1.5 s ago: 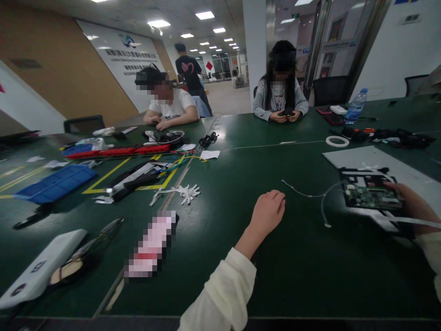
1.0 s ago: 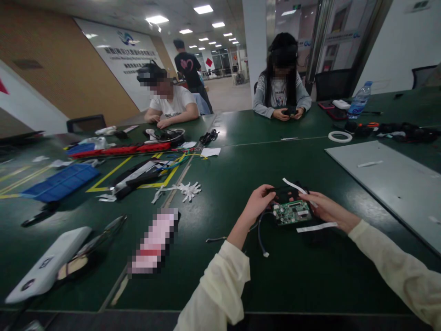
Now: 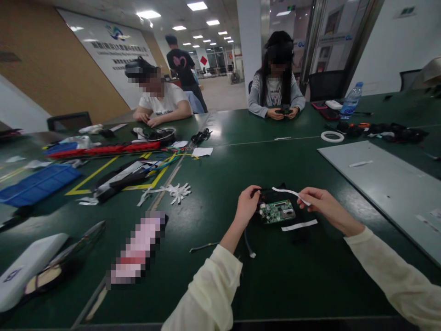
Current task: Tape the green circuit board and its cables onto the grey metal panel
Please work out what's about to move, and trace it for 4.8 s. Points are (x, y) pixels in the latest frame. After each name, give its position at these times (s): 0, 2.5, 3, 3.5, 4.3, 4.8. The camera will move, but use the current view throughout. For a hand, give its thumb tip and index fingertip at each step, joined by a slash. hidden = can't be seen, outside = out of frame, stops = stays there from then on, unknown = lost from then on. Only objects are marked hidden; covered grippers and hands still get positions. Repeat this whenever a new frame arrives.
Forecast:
long white tape strip: (290, 192) (256, 220) (257, 221) (257, 221) (251, 219) (253, 223)
white tape strip: (360, 164) hidden hidden (357, 158) (292, 198) (291, 200)
left hand: (260, 192)/(264, 190) (274, 202)/(278, 200) (274, 203)/(278, 200) (274, 202)/(278, 199) (286, 201)/(290, 199) (287, 203)/(290, 200)

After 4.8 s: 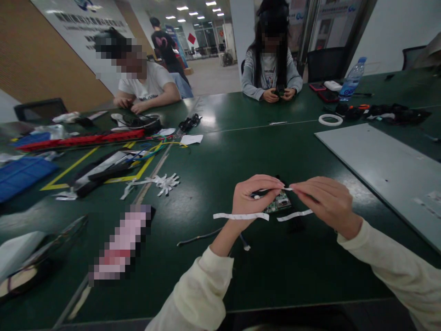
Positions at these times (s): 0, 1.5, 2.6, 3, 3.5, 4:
long white tape strip: (241, 216) (254, 224) (247, 215) (247, 214) (246, 214) (248, 218)
white tape strip: (284, 189) (253, 205) (257, 203) (258, 203) stops
white tape strip: (295, 215) (295, 215) (295, 215) (290, 215) (290, 206) (259, 195)
left hand: (279, 193)/(282, 189) (281, 203)/(287, 181) (281, 221)/(278, 182) (277, 218)/(278, 184) (277, 217)/(279, 184) (278, 213)/(283, 185)
right hand: (299, 196)/(290, 192) (266, 211)/(273, 217) (315, 194)/(308, 191) (297, 216)/(296, 214) (299, 206)/(301, 210) (265, 196)/(268, 201)

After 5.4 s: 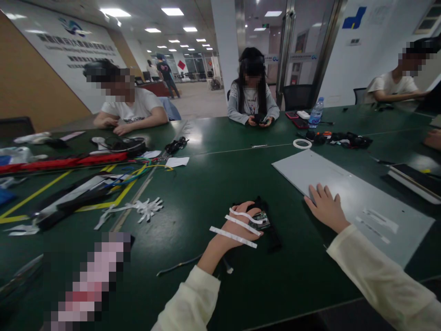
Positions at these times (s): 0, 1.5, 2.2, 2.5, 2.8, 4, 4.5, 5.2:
green circuit board in black bracket with cables: (258, 219) (263, 203) (265, 206) (262, 208) stops
grey metal panel: (345, 200) (265, 223) (261, 222) stops
long white tape strip: (234, 237) (240, 213) (234, 222) (220, 240) (220, 250) (222, 256) (225, 232) (224, 232)
white tape strip: (243, 224) (249, 203) (243, 209) (225, 224) (225, 232) (226, 236) (234, 219) (233, 219)
white tape strip: (246, 215) (254, 196) (247, 202) (227, 217) (227, 222) (227, 226) (236, 210) (236, 211)
left hand: (262, 236)/(263, 212) (265, 218)/(268, 197) (262, 221)/(264, 193) (241, 229)/(243, 207) (237, 231)/(239, 218) (239, 231)/(239, 216) (253, 226)/(254, 203) (251, 225)/(253, 204)
right hand: (307, 198)/(311, 188) (281, 280)/(266, 269) (311, 220)/(304, 206) stops

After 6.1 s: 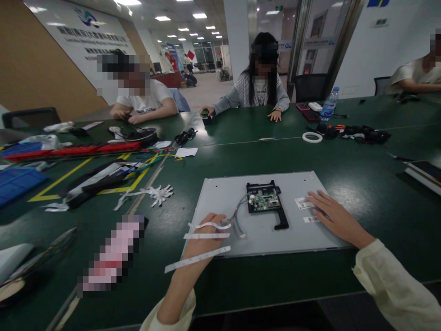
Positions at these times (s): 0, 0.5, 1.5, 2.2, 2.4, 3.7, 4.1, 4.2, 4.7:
long white tape strip: (198, 258) (221, 253) (227, 228) (230, 219) (232, 223) (240, 232) (266, 268) (267, 270) (273, 277)
white tape strip: (207, 236) (226, 232) (235, 212) (239, 208) (242, 210) (248, 214) (272, 245) (273, 247) (277, 254)
white tape strip: (213, 224) (227, 221) (236, 203) (241, 200) (244, 201) (281, 205) (284, 213) stops
left hand: (224, 228)/(230, 222) (241, 224)/(237, 206) (252, 212)/(250, 188) (255, 212)/(258, 193) (259, 213)/(262, 191) (262, 206)/(266, 192) (281, 233)/(284, 214) (281, 234)/(283, 214) (288, 241)/(281, 217)
right hand: (315, 214)/(307, 199) (315, 214)/(307, 199) (315, 213)/(307, 199) (315, 213)/(307, 198) (319, 209)/(310, 197) (294, 200)/(291, 199) (289, 209)/(286, 208) (289, 210)/(286, 208) (287, 214)/(287, 207)

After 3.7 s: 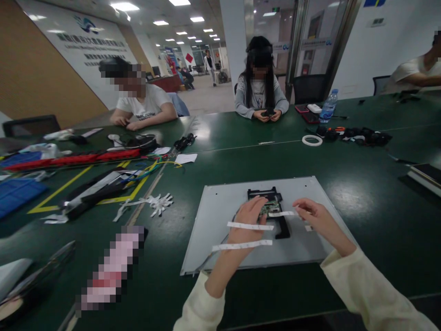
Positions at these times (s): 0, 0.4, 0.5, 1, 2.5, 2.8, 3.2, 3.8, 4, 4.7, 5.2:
long white tape strip: (242, 245) (270, 282) (270, 283) (277, 291) (246, 270) (217, 261) (219, 258) (228, 250) (228, 249) stops
white tape strip: (250, 226) (275, 258) (275, 259) (279, 266) (252, 248) (238, 214) (235, 215) (236, 215) (237, 215) (236, 207) (236, 207)
white tape strip: (283, 214) (286, 223) (286, 223) (283, 224) stops
left hand: (263, 216)/(268, 202) (283, 244)/(286, 224) (284, 245)/(285, 224) (291, 252)/(283, 226) (261, 232)/(266, 222) (231, 223)/(235, 213) (234, 223)/(239, 210) (238, 222)/(241, 209) (240, 223)/(240, 208) (243, 226)/(243, 209) (245, 226)/(243, 208)
right hand: (296, 209)/(293, 208) (292, 218)/(288, 216) (291, 219)/(288, 217) (289, 222)/(289, 215) (277, 249)/(273, 250) (254, 235)/(249, 228) (246, 234)/(244, 226) (252, 240)/(244, 231) (256, 249)/(250, 235) (245, 252)/(241, 243) (250, 246)/(251, 248)

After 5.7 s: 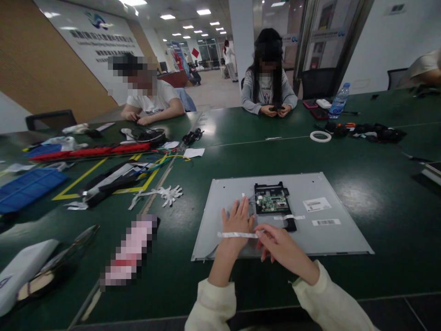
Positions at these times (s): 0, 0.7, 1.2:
long white tape strip: (238, 235) (281, 183) (280, 187)
left hand: (251, 216)/(250, 200) (257, 204)/(252, 189) (273, 188)/(277, 182)
right hand: (256, 234)/(253, 238) (291, 192)/(290, 186) (289, 192)/(286, 191)

